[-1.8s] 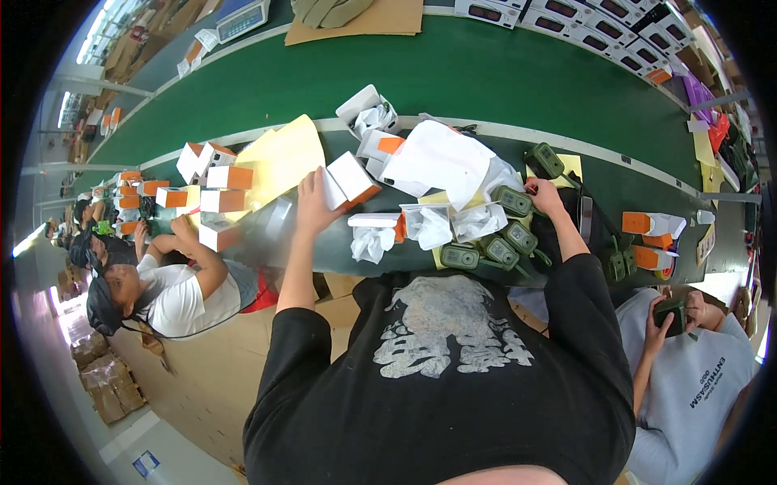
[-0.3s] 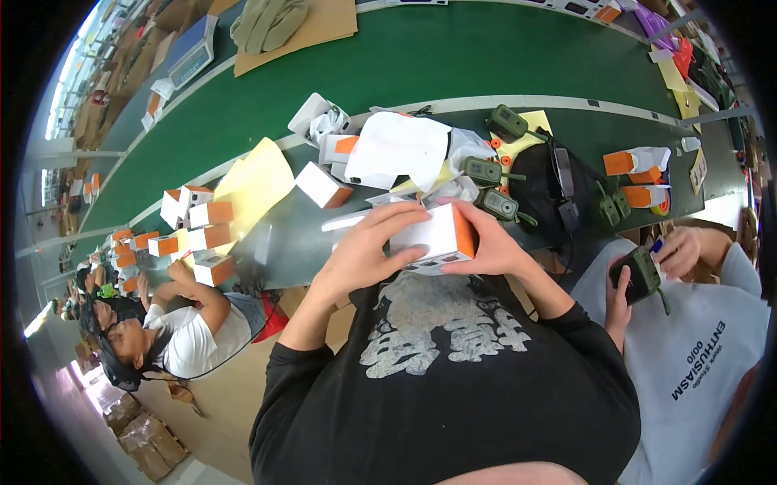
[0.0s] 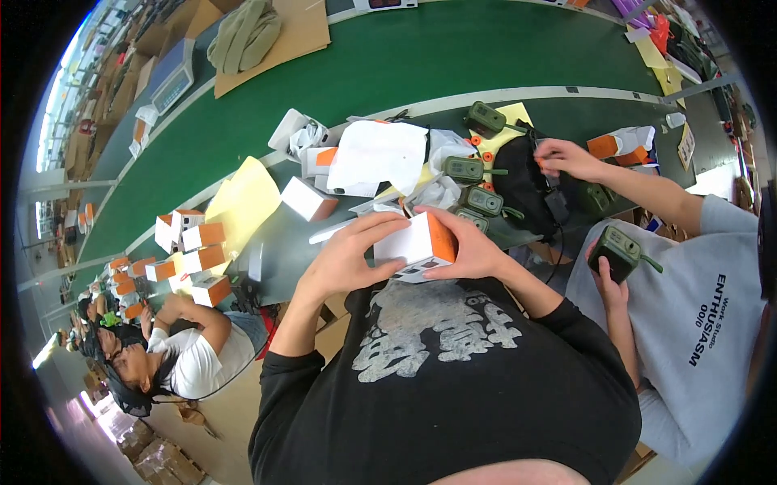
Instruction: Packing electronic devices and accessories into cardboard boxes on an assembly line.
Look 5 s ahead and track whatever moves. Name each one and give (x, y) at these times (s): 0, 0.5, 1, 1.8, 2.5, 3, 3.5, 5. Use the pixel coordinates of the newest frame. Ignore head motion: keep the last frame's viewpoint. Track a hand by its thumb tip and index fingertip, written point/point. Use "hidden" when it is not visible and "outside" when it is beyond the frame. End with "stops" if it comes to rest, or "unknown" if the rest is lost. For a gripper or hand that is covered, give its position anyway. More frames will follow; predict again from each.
white and orange cardboard box: (415, 246) (419, 250) (416, 252) (405, 248) (410, 252) (437, 244) (470, 224) (455, 250)
white wrapping bag: hidden hidden hidden hidden hidden hidden (464, 225) (397, 244)
stack of flat white bags: (379, 158) (379, 158) (379, 158) (379, 158) (379, 158) (379, 158) (371, 155) (392, 185)
left hand: (398, 266)/(407, 225) (388, 273)/(407, 227) (388, 274)/(409, 232) (380, 209)/(364, 185) (386, 259)/(387, 233) (393, 243)/(390, 229) (401, 167)/(399, 156) (397, 250)/(400, 235)

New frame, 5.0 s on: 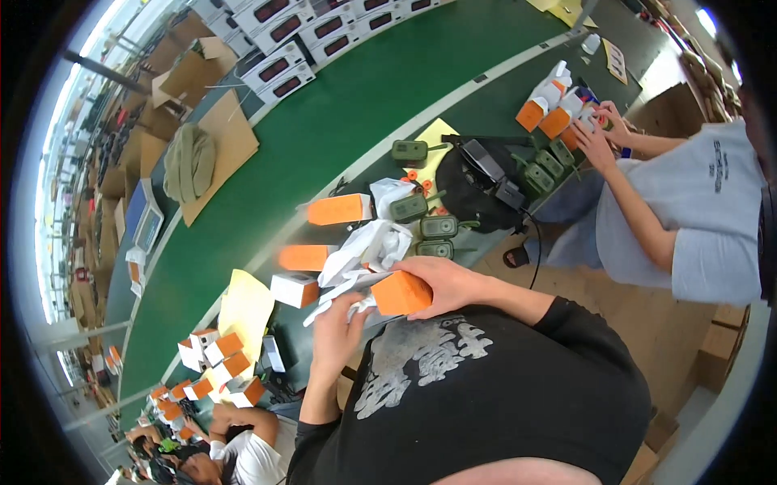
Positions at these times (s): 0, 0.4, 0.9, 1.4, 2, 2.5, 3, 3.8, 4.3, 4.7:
white and orange cardboard box: (396, 293) (442, 161) (416, 159) (379, 167) (379, 157) stops
white wrapping bag: (362, 303) (321, 317) (377, 315) (395, 305) (387, 270) (388, 271) (391, 289) (349, 203) (356, 204) (356, 204)
green walkie-talkie-shaped device: hidden hidden hidden hidden hidden (395, 278) (373, 283) (338, 292) (376, 310) (386, 318)
left hand: (365, 308)/(361, 296) (286, 354)/(276, 351) (345, 342)/(340, 333) (370, 327)/(364, 317) (375, 328)/(370, 319) (382, 323)/(379, 309) (384, 314)/(372, 284) (346, 310)/(310, 285) (386, 319)/(368, 288) (403, 327)/(389, 293)
right hand: (413, 319)/(394, 269) (450, 196)/(465, 154) (419, 188)/(428, 147) (396, 205)/(402, 160) (395, 292)/(385, 249) (404, 300)/(388, 257) (408, 305)/(386, 266) (367, 243)/(353, 231) (382, 313)/(372, 292) (401, 325)/(395, 300)

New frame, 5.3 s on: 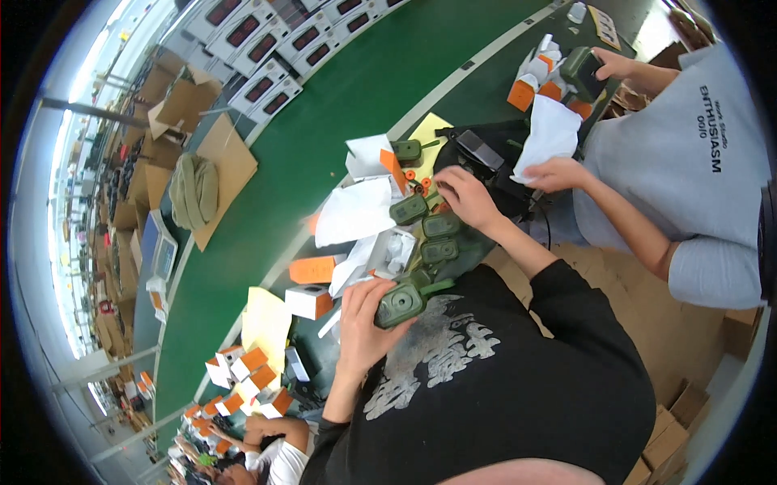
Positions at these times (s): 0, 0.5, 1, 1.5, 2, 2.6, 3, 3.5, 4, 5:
white and orange cardboard box: (308, 301) (308, 301) (308, 301) (308, 301) (312, 295) (324, 318) (393, 300) (401, 294) (389, 299) (389, 295)
green walkie-talkie-shaped device: (401, 302) (420, 291) (434, 174) (437, 119) (426, 133) stops
left hand: (407, 317)/(393, 284) (422, 305)/(398, 267) (402, 307)/(369, 277) (331, 338)/(324, 330) (333, 305)/(290, 299) (351, 337)/(285, 318) (372, 324)/(365, 298) (384, 326)/(376, 291) (353, 304)/(341, 279) (352, 324)/(341, 309)
right hand: (442, 191)/(439, 178) (440, 319)/(405, 263) (448, 191)/(433, 149) (437, 133)/(440, 110) (444, 150)/(441, 122) (359, 326)/(327, 285) (414, 318)/(375, 271) (419, 316)/(388, 263) (420, 316)/(386, 260) (422, 314)/(397, 257)

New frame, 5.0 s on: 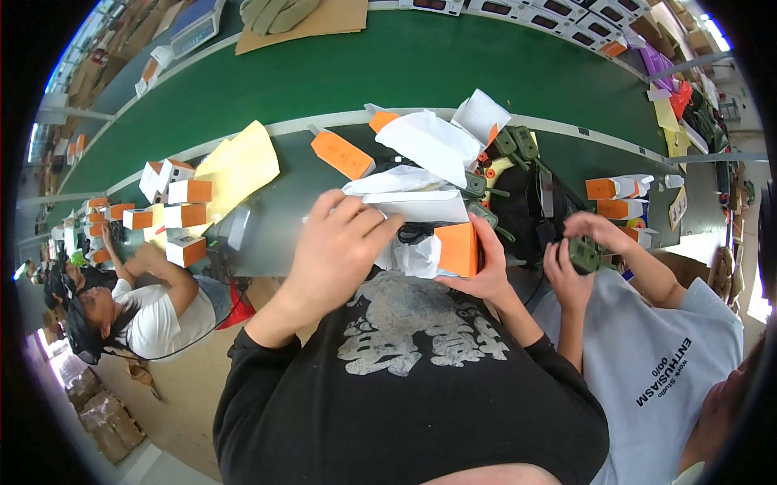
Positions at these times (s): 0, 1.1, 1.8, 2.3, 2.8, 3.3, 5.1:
white and orange cardboard box: (435, 242) (479, 243) (457, 242) (472, 240) (498, 223) (420, 123) (326, 190)
white wrapping bag: (413, 256) (479, 238) (433, 241) (434, 252) (338, 243) (383, 285) (448, 232)
coiled black cable: (414, 232) (495, 169) hidden hidden hidden hidden hidden
left hand: (390, 244)/(398, 222) (488, 173)/(493, 158) (429, 245)/(437, 226) (399, 263)/(395, 247) (294, 246)/(275, 241) (359, 294)/(356, 282) (408, 259)/(419, 237)
right hand: (437, 279)/(464, 217) (471, 276)/(502, 226) (453, 280)/(486, 218) (463, 277)/(490, 227) (484, 266)/(526, 217) (419, 184)/(450, 135) (436, 259)/(461, 209)

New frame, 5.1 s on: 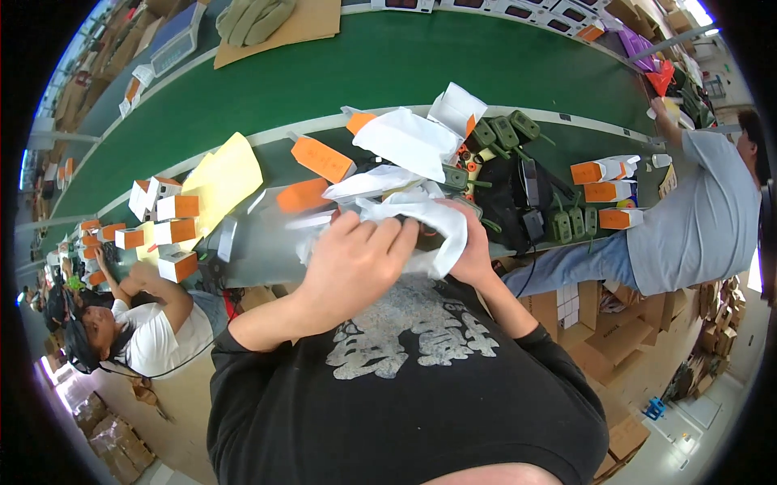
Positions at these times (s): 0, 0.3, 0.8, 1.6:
white wrapping bag: (427, 227) (398, 247) (381, 257) (382, 145)
green walkie-talkie-shaped device: (425, 239) hidden hidden (297, 216)
left hand: (387, 256)/(396, 233) (388, 257)/(399, 232) (378, 281)/(384, 238) (291, 241)/(256, 208)
right hand: (419, 256)/(439, 203) (419, 275)/(427, 224) (412, 289)/(412, 228) (401, 175)/(398, 165)

